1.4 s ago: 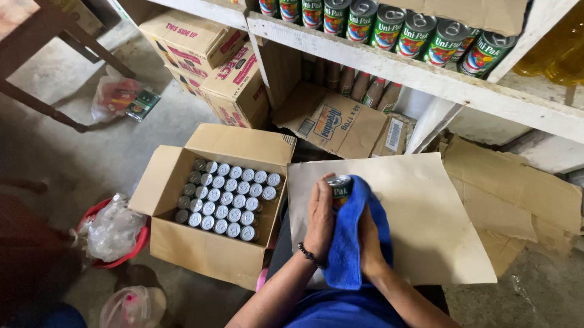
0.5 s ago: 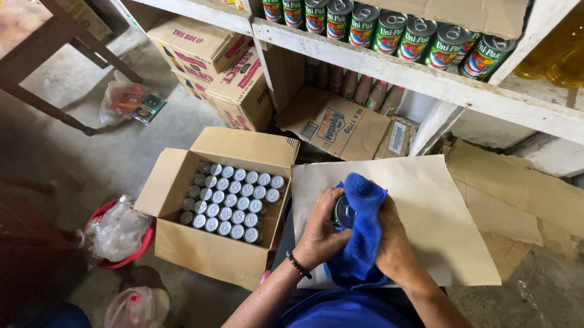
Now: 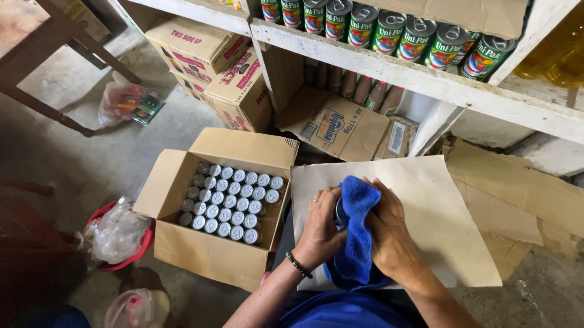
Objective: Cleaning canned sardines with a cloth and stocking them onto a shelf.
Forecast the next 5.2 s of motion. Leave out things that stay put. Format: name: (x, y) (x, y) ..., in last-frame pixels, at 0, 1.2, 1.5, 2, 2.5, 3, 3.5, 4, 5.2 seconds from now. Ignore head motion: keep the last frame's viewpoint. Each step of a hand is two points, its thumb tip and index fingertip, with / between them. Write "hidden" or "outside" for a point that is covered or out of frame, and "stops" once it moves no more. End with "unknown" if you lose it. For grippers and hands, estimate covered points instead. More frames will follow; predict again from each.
green Uni-Pak sardine can: (342, 213) (342, 215) hidden hidden hidden (337, 201) (341, 206) hidden (379, 192)
blue cloth: (357, 234) (356, 236) (346, 235) (346, 235) (345, 234) (357, 246) (358, 232) (354, 233) (374, 242)
left hand: (353, 225)/(348, 189) (353, 221)/(347, 190) (354, 221)/(344, 189) (356, 223)/(342, 188) (351, 211)/(346, 187) (349, 214)/(335, 184) (352, 222)/(343, 186) (356, 219)/(349, 199) (357, 167)/(384, 172)
right hand: (350, 229)/(349, 195) (353, 226)/(351, 202) (346, 242)/(340, 225) (349, 236)/(344, 217) (345, 229)/(345, 213) (366, 222)/(362, 213) (374, 208)/(375, 183) (342, 236)/(338, 204) (412, 197)/(413, 167)

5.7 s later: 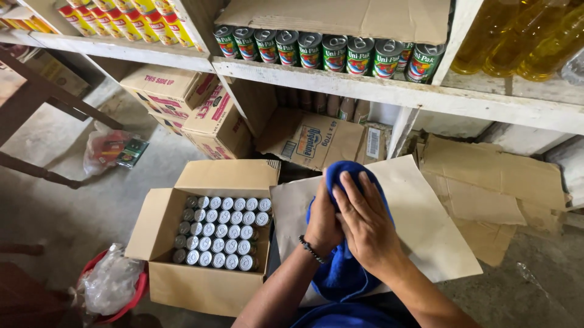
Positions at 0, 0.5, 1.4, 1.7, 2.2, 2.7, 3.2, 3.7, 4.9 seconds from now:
green Uni-Pak sardine can: hidden hidden (333, 183) (332, 187) (331, 194) (336, 191) (320, 183) (311, 181) hidden
left hand: (323, 170)/(343, 179) (311, 168)/(330, 183) (321, 170)/(338, 169) (319, 165)/(334, 163) (316, 173)/(335, 183) (324, 175)/(335, 169) (294, 162)/(315, 161) (278, 162)/(311, 156) (307, 175)/(326, 178)
right hand: (337, 214)/(333, 186) (316, 201)/(311, 172) (345, 173)/(343, 148) (329, 191)/(330, 158) (349, 168)/(337, 149) (355, 166)/(341, 152) (330, 187)/(328, 158) (348, 188)/(347, 161) (320, 201)/(317, 174)

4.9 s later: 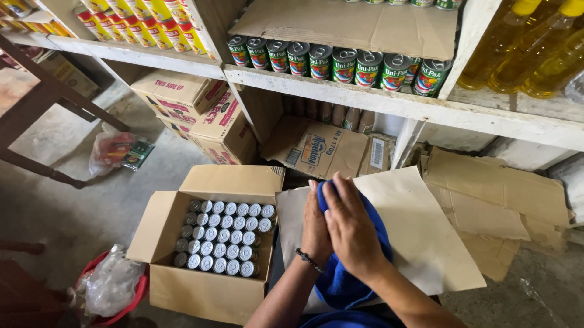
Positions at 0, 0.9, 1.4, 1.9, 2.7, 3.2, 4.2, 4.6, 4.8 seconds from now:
green Uni-Pak sardine can: hidden (338, 212) (323, 200) (332, 210) (322, 199) (321, 193) (316, 190) (330, 201) (338, 202)
blue cloth: (345, 262) (349, 262) (360, 250) (348, 263) (347, 255) (354, 254) (355, 253) (360, 241) (351, 259)
left hand: (312, 186)/(331, 189) (319, 192)/(334, 197) (305, 184)/(319, 182) (310, 188)/(334, 181) (295, 182)/(321, 181) (313, 182)/(319, 185) (308, 181)/(306, 180) (321, 190)/(325, 183) (327, 193)/(338, 192)
right hand: (326, 212)/(323, 184) (348, 192)/(336, 175) (330, 223)/(335, 191) (347, 201)/(335, 176) (345, 212)/(333, 195) (333, 220)/(336, 191) (332, 235)/(327, 212) (400, 185)/(382, 174) (357, 202)/(347, 180)

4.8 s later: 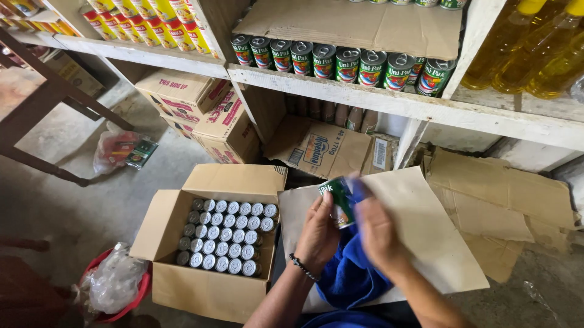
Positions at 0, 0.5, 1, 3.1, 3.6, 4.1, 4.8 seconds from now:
green Uni-Pak sardine can: (339, 202) (341, 209) (333, 210) hidden hidden hidden outside
blue cloth: (351, 260) (355, 258) (351, 261) (348, 223) stops
left hand: (328, 193)/(339, 192) (355, 228)/(342, 193) (349, 227)/(338, 194) unknown
right hand: (358, 202)/(348, 180) (363, 192)/(344, 180) (346, 212)/(336, 196) unknown

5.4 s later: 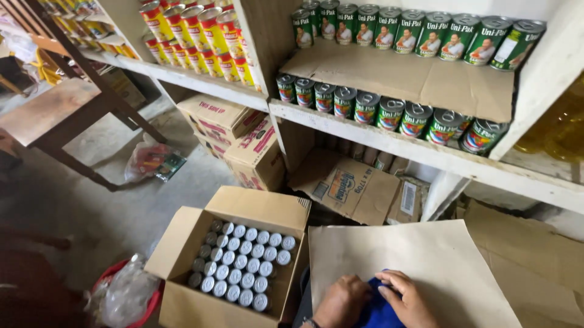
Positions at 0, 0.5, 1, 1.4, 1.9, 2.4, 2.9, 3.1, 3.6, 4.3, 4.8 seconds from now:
blue cloth: (379, 308) outside outside outside outside outside outside outside outside outside outside
green Uni-Pak sardine can: (283, 258) (283, 258) (283, 258) (283, 258) (286, 258) (276, 255) (303, 239) (318, 243) (362, 222) outside outside
left hand: (364, 296)/(367, 291) (366, 316)/(365, 310) (351, 314)/(347, 310) (281, 265)/(276, 255) (291, 266)/(281, 255) (286, 255)/(271, 255) (304, 231)/(302, 226) (324, 240)/(328, 243) (374, 226)/(364, 215) (511, 297)/(547, 326) (530, 295)/(545, 303)
right hand: (381, 291)/(377, 279) (378, 316)/(370, 295) (382, 327)/(378, 316) (385, 325)/(380, 313) (390, 326)/(380, 309) (387, 323)/(380, 307) (387, 313)/(379, 297) (401, 320)/(397, 308) outside outside/(449, 314) outside

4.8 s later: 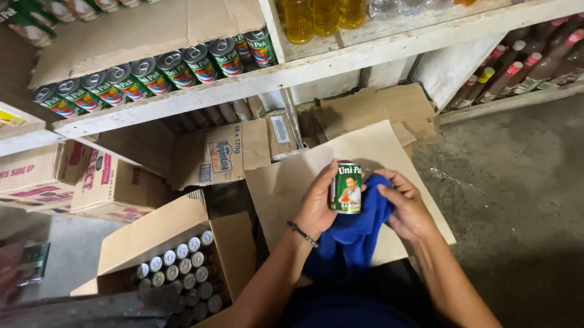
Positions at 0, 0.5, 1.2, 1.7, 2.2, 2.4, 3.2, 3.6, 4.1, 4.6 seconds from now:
blue cloth: (351, 232) (353, 226) (366, 224) (349, 233) (344, 239) (331, 244) (324, 275) (337, 258) (330, 254) (333, 254)
green Uni-Pak sardine can: (347, 189) (354, 186) (350, 185) (340, 202) (330, 197) (314, 201) (297, 257) (283, 241) (312, 204) (326, 224)
left hand: (336, 162)/(349, 160) (348, 162)/(356, 160) (341, 159)/(354, 159) (336, 165)/(347, 174) (318, 177)/(334, 183) (293, 184)/(316, 182) (294, 235)/(316, 237) (269, 219)/(299, 220) (289, 183)/(307, 179) (308, 204)/(325, 200)
right hand: (377, 186)/(377, 171) (383, 182)/(379, 180) (391, 165)/(392, 156) (348, 191)/(348, 168) (346, 203)/(348, 173) (320, 234)/(311, 209) (332, 259)/(317, 236) (352, 224)/(341, 213) (319, 212)/(322, 179) (340, 183)/(325, 177)

